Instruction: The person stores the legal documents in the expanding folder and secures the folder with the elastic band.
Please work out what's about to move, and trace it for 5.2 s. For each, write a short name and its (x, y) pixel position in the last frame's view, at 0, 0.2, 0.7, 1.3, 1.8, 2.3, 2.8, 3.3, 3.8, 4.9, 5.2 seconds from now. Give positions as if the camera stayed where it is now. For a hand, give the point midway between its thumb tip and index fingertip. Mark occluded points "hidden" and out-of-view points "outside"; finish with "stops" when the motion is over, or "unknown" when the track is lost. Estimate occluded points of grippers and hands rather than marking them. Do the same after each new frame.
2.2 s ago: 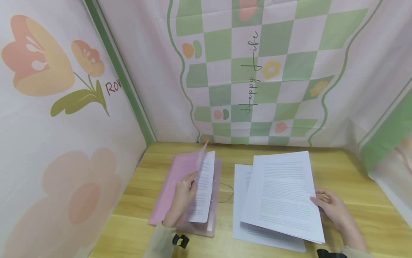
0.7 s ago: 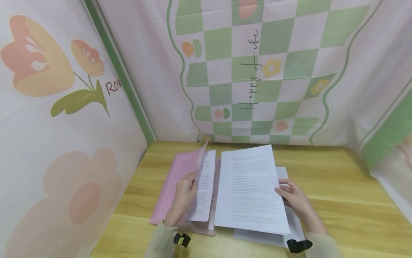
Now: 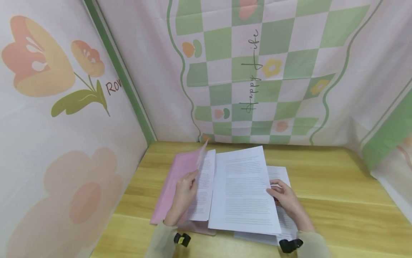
white printed document: (243, 188) (242, 188) (243, 190) (242, 189) (244, 188) (240, 188) (235, 187) (229, 188) (227, 187) (224, 187) (223, 187)
right hand: (275, 187) (275, 187) (276, 189) (275, 188) (277, 188) (274, 188) (270, 186) (264, 186) (261, 184) (258, 183) (258, 184)

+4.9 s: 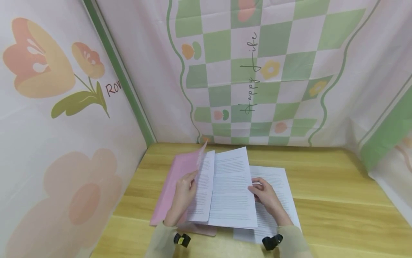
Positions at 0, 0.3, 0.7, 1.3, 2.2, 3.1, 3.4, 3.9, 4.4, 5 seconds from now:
white printed document: (223, 188) (222, 188) (221, 188) (218, 190) (217, 193) stops
right hand: (258, 184) (257, 185) (256, 185) (249, 186) (244, 183) (237, 182) (235, 182) (233, 183) (231, 183) (230, 182)

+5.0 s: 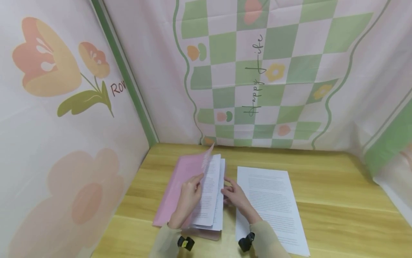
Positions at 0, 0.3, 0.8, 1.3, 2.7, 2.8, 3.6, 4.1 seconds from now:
right hand: (232, 184) (231, 184) (230, 184) (229, 183) (239, 190) (242, 189) (281, 188) (296, 191)

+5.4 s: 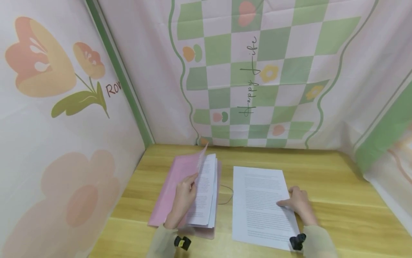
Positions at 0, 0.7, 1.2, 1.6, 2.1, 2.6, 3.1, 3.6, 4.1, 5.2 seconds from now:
white printed document: (263, 205) (263, 204) (263, 204) (263, 203) (261, 205) (262, 205) (263, 205) (264, 201) (267, 195) (250, 191)
right hand: (293, 198) (291, 203) (292, 204) (293, 203) (295, 201) (297, 199) (297, 196) (300, 191) (304, 187) (284, 181)

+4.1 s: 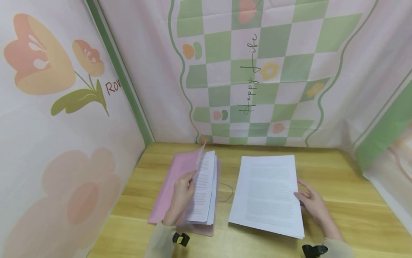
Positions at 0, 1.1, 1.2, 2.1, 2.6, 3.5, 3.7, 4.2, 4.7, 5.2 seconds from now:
white printed document: (267, 193) (250, 190) (247, 190) (241, 190) (241, 191) (240, 189) (237, 189) (232, 190) (228, 191) (226, 190)
right hand: (304, 186) (284, 180) (282, 180) (275, 180) (274, 181) (274, 180) (271, 180) (267, 180) (263, 179) (260, 178)

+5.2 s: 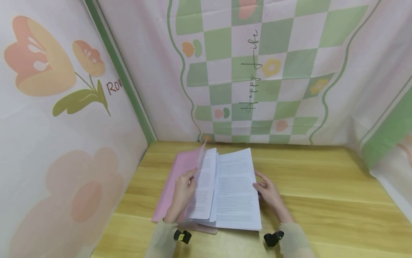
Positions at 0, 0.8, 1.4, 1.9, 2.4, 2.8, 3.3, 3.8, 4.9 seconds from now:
right hand: (263, 177) (258, 178) (253, 177) (252, 178) (251, 179) (249, 179) (248, 179) (251, 184) (251, 186)

